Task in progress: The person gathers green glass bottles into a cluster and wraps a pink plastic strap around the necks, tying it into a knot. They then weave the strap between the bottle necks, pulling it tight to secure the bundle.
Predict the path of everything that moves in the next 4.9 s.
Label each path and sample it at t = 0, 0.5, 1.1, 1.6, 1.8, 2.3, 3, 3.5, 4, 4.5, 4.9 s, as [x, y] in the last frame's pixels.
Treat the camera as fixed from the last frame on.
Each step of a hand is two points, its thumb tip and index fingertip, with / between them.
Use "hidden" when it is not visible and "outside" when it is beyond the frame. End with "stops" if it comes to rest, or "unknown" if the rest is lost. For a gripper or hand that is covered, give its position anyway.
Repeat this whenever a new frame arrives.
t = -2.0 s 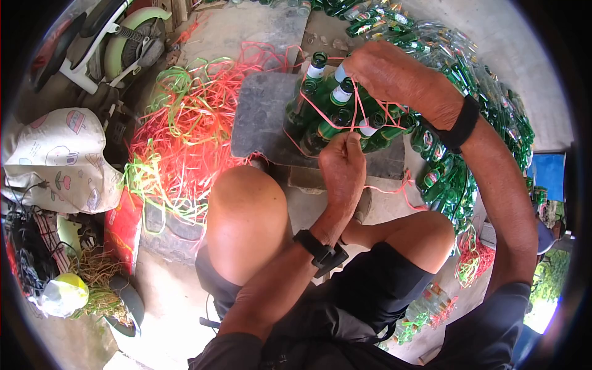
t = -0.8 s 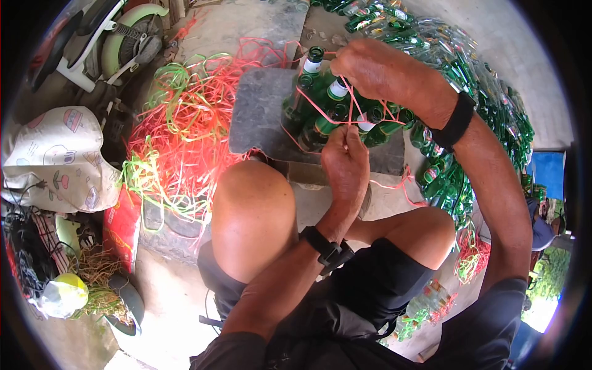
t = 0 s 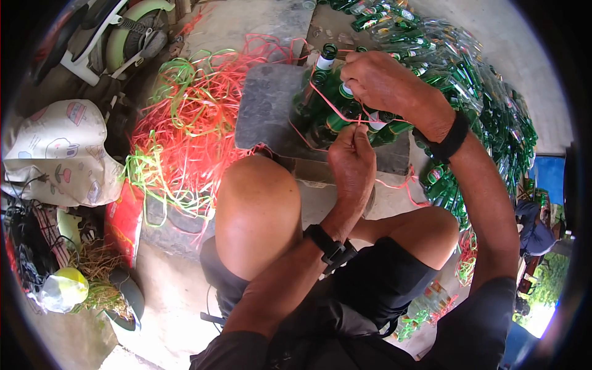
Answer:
pink plastic strap: [358, 119] [359, 118] [361, 118] [356, 119] [355, 119] [356, 120] [368, 113] [357, 108] [351, 107] stops
bundle of green glass bottles: [349, 103] [351, 101] [364, 103] stops
left hand: [361, 129]/[367, 134] [361, 134]/[367, 136] [355, 131]/[362, 136] [351, 130]/[355, 138] [348, 134]/[352, 141] [348, 137]/[348, 143] [363, 115]/[354, 118] [356, 90]/[348, 92] [344, 91]/[339, 92] [340, 93]/[329, 89] [334, 96]/[327, 95]
right hand: [355, 83]/[359, 82] [358, 86]/[354, 74] [380, 126]/[385, 113] [379, 122]/[382, 116] [379, 120]/[380, 113] [376, 120]/[378, 113] [372, 119]/[377, 115] [368, 121]/[368, 110] [373, 121]/[367, 112] stops

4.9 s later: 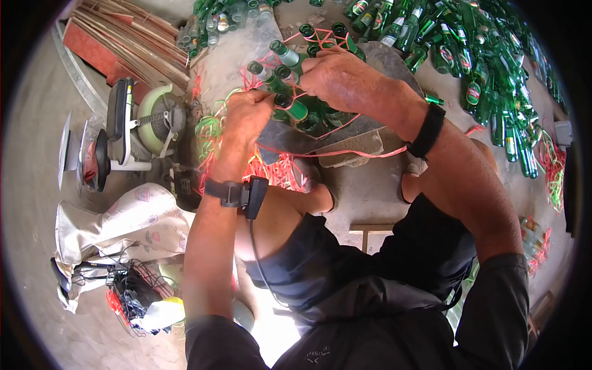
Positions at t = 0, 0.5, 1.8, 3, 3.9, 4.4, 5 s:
pink plastic strap: [293, 96] [292, 98] [329, 83] [329, 100] [334, 101] [328, 102] [321, 104]
bundle of green glass bottles: [307, 84] [302, 83] [327, 78] [320, 72] [317, 82] [310, 83] [309, 85]
left hand: [276, 96]/[276, 98] [277, 102]/[278, 100] [318, 101]/[323, 106] [325, 108]/[330, 102] [334, 114]/[339, 113] [332, 105]/[338, 116] [326, 102]/[337, 121]
right hand: [319, 91]/[309, 90] [318, 90]/[303, 87] [358, 33]/[350, 16] [341, 97]/[341, 86] [343, 96]/[338, 84] [341, 93]/[329, 96] [339, 92]/[336, 96]

